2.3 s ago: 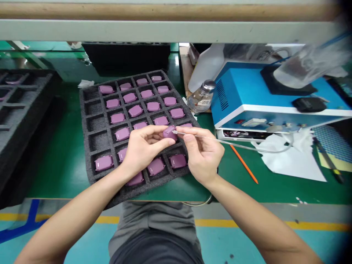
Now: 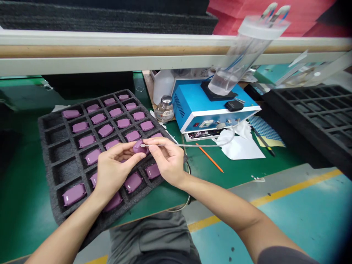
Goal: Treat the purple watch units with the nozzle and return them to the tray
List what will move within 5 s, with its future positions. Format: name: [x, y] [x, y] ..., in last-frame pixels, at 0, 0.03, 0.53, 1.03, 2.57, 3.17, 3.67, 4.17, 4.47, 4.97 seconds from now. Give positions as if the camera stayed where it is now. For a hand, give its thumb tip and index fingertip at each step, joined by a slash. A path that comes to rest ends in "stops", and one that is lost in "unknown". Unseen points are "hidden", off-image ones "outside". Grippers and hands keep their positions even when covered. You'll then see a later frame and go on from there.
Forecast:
metal nozzle with clear hose: [147, 145] [147, 145] [147, 146] [143, 148] [151, 161] [147, 147] [147, 147] [147, 148] [147, 148] [147, 144]
purple watch unit: [139, 147] [139, 147] [139, 147] [137, 149] [68, 175] stops
right hand: [151, 146]/[147, 146] [151, 146]/[147, 146] [151, 146]/[147, 146] [152, 149]/[148, 148] [153, 158]/[158, 152] [155, 149]/[151, 146] [154, 149]/[150, 146] [154, 149]/[150, 145] [154, 149]/[150, 146] [153, 145]/[148, 144]

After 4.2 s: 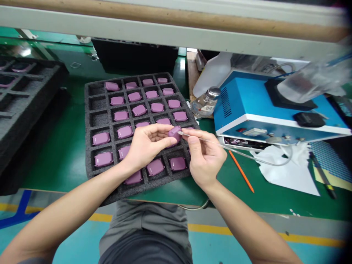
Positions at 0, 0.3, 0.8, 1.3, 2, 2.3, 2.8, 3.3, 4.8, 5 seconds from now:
metal nozzle with clear hose: [184, 134] [183, 134] [186, 130] [188, 130] [188, 130] [188, 130] [188, 130] [188, 130] [181, 145] [178, 147]
purple watch unit: [175, 133] [175, 134] [175, 131] [175, 130] [175, 130] [175, 130] [175, 130] [175, 130] [103, 125] [102, 124]
left hand: [181, 142]/[177, 130] [182, 142]/[177, 131] [183, 139]/[175, 126] [182, 137]/[174, 125] [182, 136]/[174, 125] [183, 137]/[174, 124] [183, 137]/[173, 125] [183, 137]/[173, 125] [103, 131]/[103, 119] [103, 119]/[105, 111]
right hand: [191, 138]/[188, 133] [191, 138]/[187, 133] [192, 133]/[187, 131] [194, 132]/[187, 130] [192, 132]/[187, 130] [192, 132]/[188, 130] [193, 132]/[187, 129] [192, 132]/[186, 130] [185, 145]/[184, 142] [184, 146]/[182, 143]

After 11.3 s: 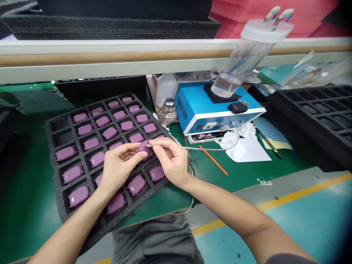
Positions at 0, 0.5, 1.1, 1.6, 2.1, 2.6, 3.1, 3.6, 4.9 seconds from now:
metal nozzle with clear hose: [152, 146] [152, 146] [153, 146] [152, 147] [147, 148] [150, 156] [147, 168] [154, 164] [152, 147]
purple watch unit: [145, 147] [145, 148] [146, 148] [144, 149] [141, 150] [66, 147] [67, 141] stops
left hand: [151, 153]/[143, 146] [151, 154]/[144, 147] [151, 153]/[143, 147] [150, 154]/[143, 148] [147, 155]/[144, 149] [65, 141]/[71, 139] outside/[5, 184] unknown
right hand: [155, 146]/[151, 146] [156, 147]/[151, 146] [156, 146]/[151, 146] [154, 148]/[150, 147] [154, 149]/[150, 148] [154, 156]/[153, 154] [146, 167]/[152, 160] [154, 161]/[159, 150] [159, 148]/[155, 145]

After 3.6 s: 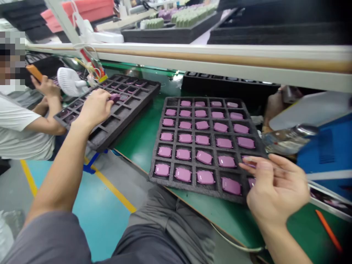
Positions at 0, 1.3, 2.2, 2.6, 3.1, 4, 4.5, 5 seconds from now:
metal nozzle with clear hose: [251, 164] [263, 147] [265, 148] [265, 148] [266, 148] [269, 145] stops
right hand: [260, 160]/[268, 157] [274, 154]/[269, 149] [279, 154]/[271, 149] [278, 154]/[272, 149] [278, 153]/[272, 149] [278, 151]/[272, 147] stops

